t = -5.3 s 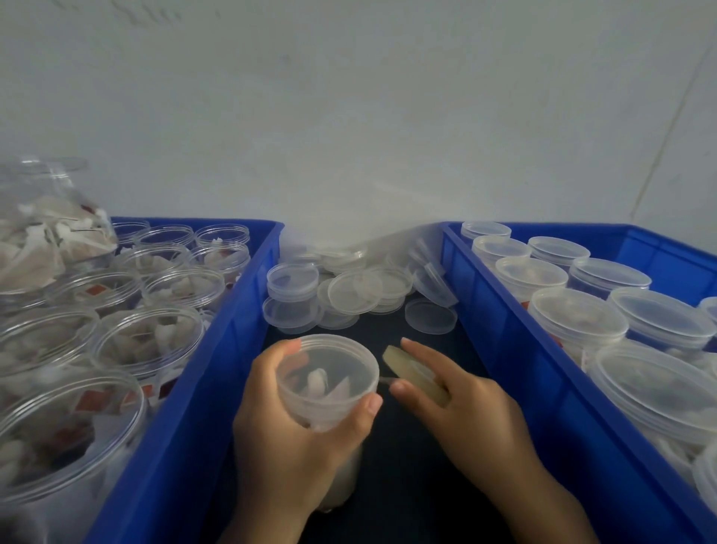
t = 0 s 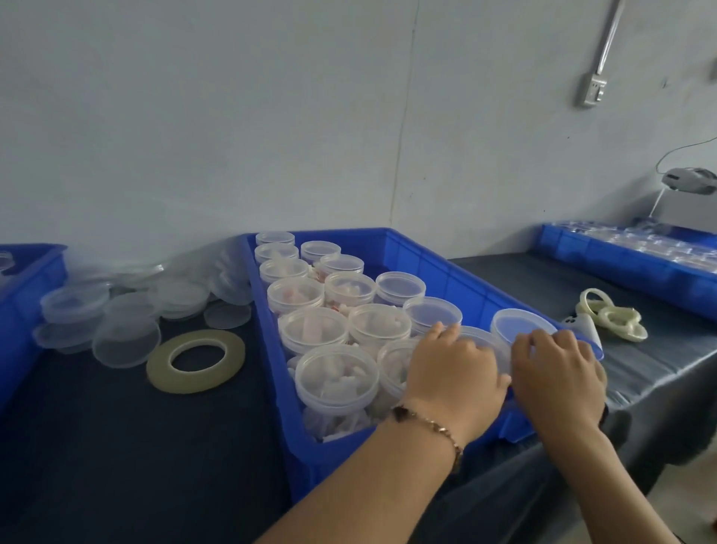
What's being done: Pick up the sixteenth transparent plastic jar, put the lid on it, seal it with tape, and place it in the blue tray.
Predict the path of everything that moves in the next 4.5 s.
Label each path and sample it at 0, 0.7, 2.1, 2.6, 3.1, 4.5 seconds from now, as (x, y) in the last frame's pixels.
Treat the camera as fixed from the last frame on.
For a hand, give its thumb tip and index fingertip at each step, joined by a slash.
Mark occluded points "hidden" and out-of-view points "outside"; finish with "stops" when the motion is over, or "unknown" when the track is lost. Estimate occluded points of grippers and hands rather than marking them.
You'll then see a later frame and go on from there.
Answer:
clear plastic jar of tea bags: hidden hidden hidden outside outside (60, 380)
translucent round plastic lid: (127, 341) (127, 341) (127, 341) (127, 341) hidden (85, 300)

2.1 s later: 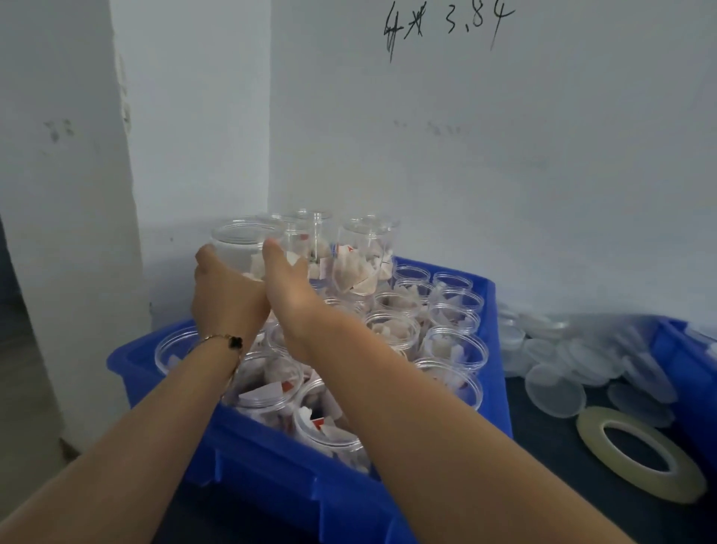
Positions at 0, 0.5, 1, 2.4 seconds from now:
clear plastic jar of tea bags: (251, 267) (460, 257) (682, 438) (593, 428)
translucent round plastic lid: (555, 390) (555, 390) hidden (616, 361)
left hand: (262, 262)/(209, 244) (495, 263)/(408, 227) (694, 448)/(586, 378) (638, 477)/(545, 395)
right hand: (263, 244)/(300, 258) (475, 246)/(480, 249) (696, 444)/(669, 415) (628, 333)/(611, 317)

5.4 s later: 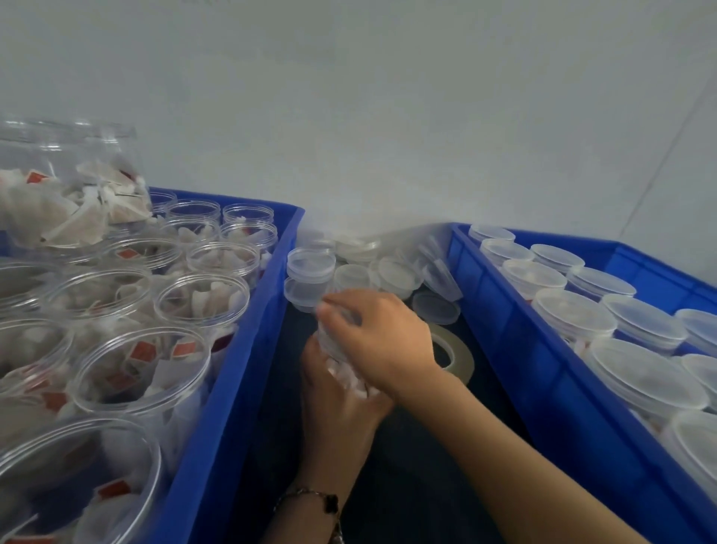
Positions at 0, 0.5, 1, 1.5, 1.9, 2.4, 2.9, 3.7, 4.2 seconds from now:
roll of yellowish clear tape: (448, 354) (429, 361) (429, 391) (427, 390) (437, 378) (439, 366) (444, 350) (442, 342) (436, 346)
left hand: (392, 386)/(344, 329) (379, 351)/(315, 308) (394, 388)/(395, 366) (391, 391)/(394, 403) (394, 383)/(393, 403) (405, 371)/(397, 379) (329, 343)/(325, 350) (318, 347)/(321, 362) (324, 344)/(318, 351)
right hand: (320, 298)/(311, 290) (395, 384)/(404, 371) (413, 412)/(425, 402) (411, 419)/(422, 401) (394, 417)/(406, 359) (418, 399)/(439, 400) (459, 352)/(468, 361) (466, 354)/(463, 344) (461, 357)/(457, 347)

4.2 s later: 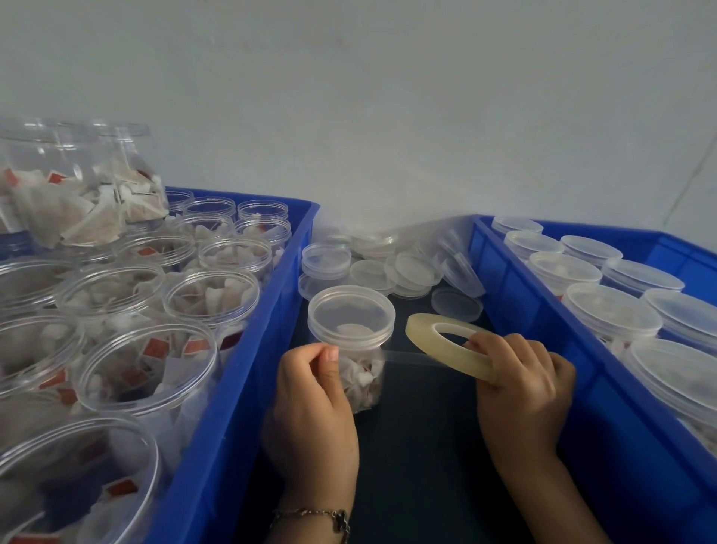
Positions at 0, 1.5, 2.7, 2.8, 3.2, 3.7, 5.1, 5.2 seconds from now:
roll of yellowish clear tape: (456, 345) (475, 331) (475, 294) (479, 297) (483, 327) (479, 341) (464, 346) (463, 346)
clear plastic jar of tea bags: (351, 352) (360, 367) (366, 354) stops
translucent round plastic lid: (352, 314) (360, 316) (367, 320) stops
left hand: (334, 343)/(329, 350) (412, 383)/(327, 328) (418, 384)/(326, 324) (414, 386)/(312, 310) (471, 396)/(409, 339) (373, 350)/(364, 330) (344, 345)/(327, 350) (344, 346)/(326, 354)
right hand: (484, 358)/(479, 347) (512, 337)/(505, 331) (518, 302)/(507, 290) (520, 307)/(510, 292) (515, 346)/(508, 322) (513, 345)/(508, 339) (499, 351)/(489, 344) (497, 353)/(488, 343)

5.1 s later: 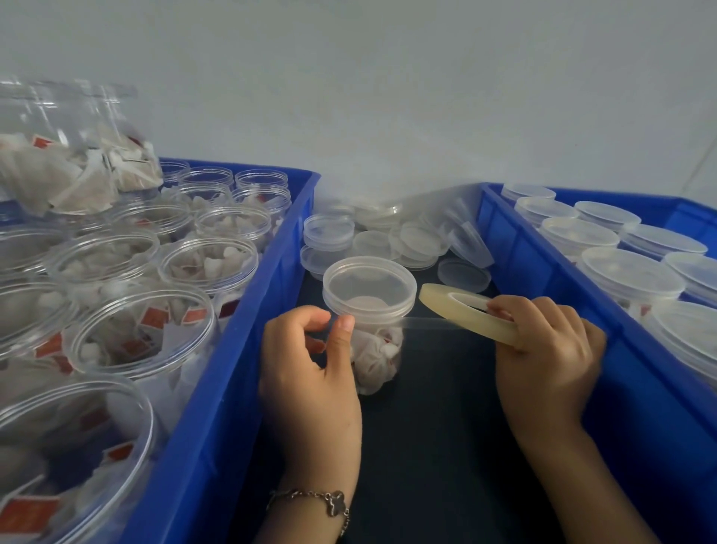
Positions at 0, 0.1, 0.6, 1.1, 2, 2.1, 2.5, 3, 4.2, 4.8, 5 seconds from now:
roll of yellowish clear tape: (473, 314) (471, 314) (468, 318) (479, 306) (470, 305) (469, 304) (463, 320) (460, 304) (477, 314) (514, 279) (510, 288)
clear plastic jar of tea bags: (367, 330) (367, 330) (367, 330) (367, 331) (406, 380) (409, 381) (442, 396) (413, 370) (385, 362) (348, 343) (385, 355)
translucent round plastic lid: (370, 287) (370, 287) (370, 287) (368, 290) (412, 302) (416, 302) (451, 312) (427, 295) (385, 288) (343, 277) (384, 279)
left hand: (347, 311)/(330, 316) (348, 312)/(329, 320) (321, 308)/(313, 315) (420, 349)/(335, 275) (445, 374)/(396, 308) (448, 377)/(401, 311) (488, 398)/(453, 324) (430, 339)/(378, 284) (422, 346)/(358, 289) (403, 328)/(291, 261) (434, 340)/(346, 272)
right hand: (509, 319)/(500, 311) (507, 320)/(498, 311) (501, 325)/(494, 314) (513, 308)/(505, 302) (507, 322)/(500, 307) (504, 322)/(499, 308) (473, 343)/(474, 333) (469, 321)/(467, 315) (464, 313)/(465, 312) (473, 312)/(488, 292) (470, 315)/(491, 292)

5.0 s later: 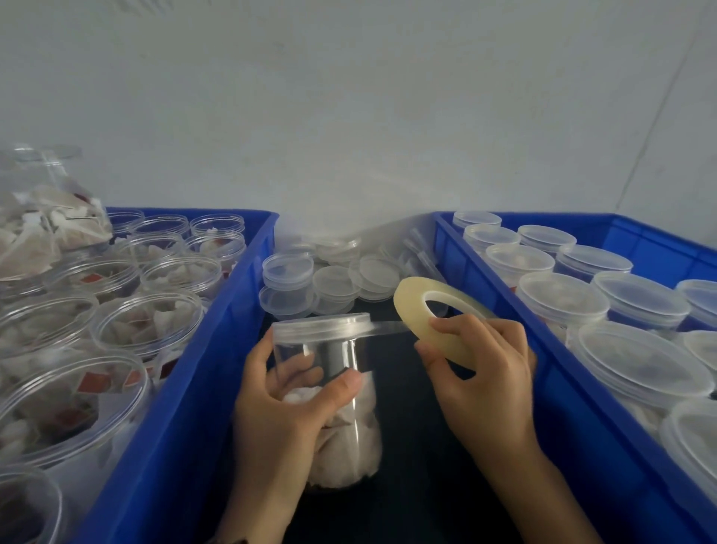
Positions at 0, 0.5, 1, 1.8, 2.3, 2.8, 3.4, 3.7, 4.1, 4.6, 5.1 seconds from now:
roll of yellowish clear tape: (450, 322) (418, 343) (405, 350) (424, 338) (418, 343) (408, 347) (393, 345) (389, 365) (414, 358) (415, 338) (394, 321)
clear plastic jar of tea bags: (329, 403) (368, 420) (345, 402) (326, 420) (358, 451) (372, 454) (336, 413) (315, 411) (313, 406) (313, 399) (304, 388)
translucent round plastic lid: (322, 328) (363, 340) (334, 332) (319, 350) (364, 375) (383, 384) (339, 370) (310, 360) (310, 363) (312, 361) (303, 355)
left hand: (371, 386)/(288, 322) (382, 412)/(358, 329) (314, 348)/(307, 324) (363, 380)/(307, 333) (376, 431)/(370, 361) (355, 423)/(356, 341) (405, 422)/(325, 324) (351, 383)/(296, 330) (359, 393)/(294, 339) (368, 386)/(291, 337) (363, 374)/(282, 336)
right hand: (416, 351)/(432, 328) (404, 351)/(405, 343) (393, 356)/(393, 342) (418, 383)/(408, 336) (422, 372)/(414, 333) (400, 382)/(408, 353) (372, 378)/(387, 321) (352, 404)/(361, 318) (388, 411)/(399, 306) (365, 363)/(377, 311) (352, 335)/(367, 300)

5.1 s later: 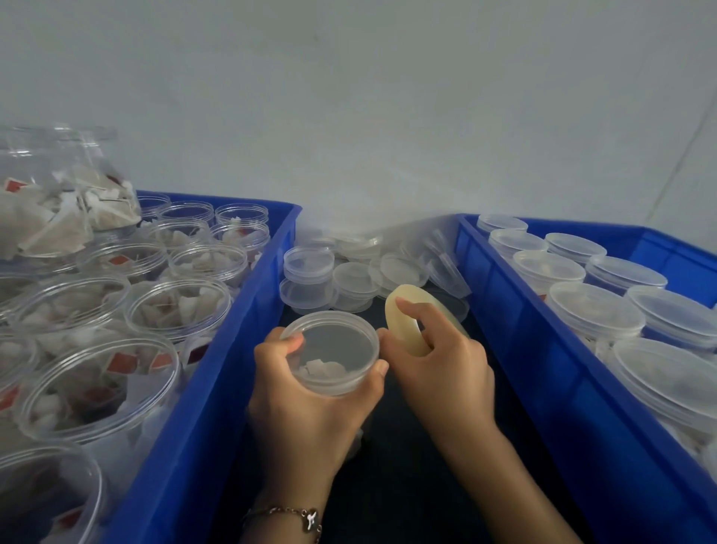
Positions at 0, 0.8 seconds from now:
roll of yellowish clear tape: (421, 322) (375, 302)
clear plastic jar of tea bags: (329, 384) (352, 403)
translucent round plastic lid: (329, 350) (357, 374)
left hand: (390, 373)/(309, 329) (423, 404)/(333, 343)
right hand: (379, 333)/(394, 299) (355, 308)/(364, 295)

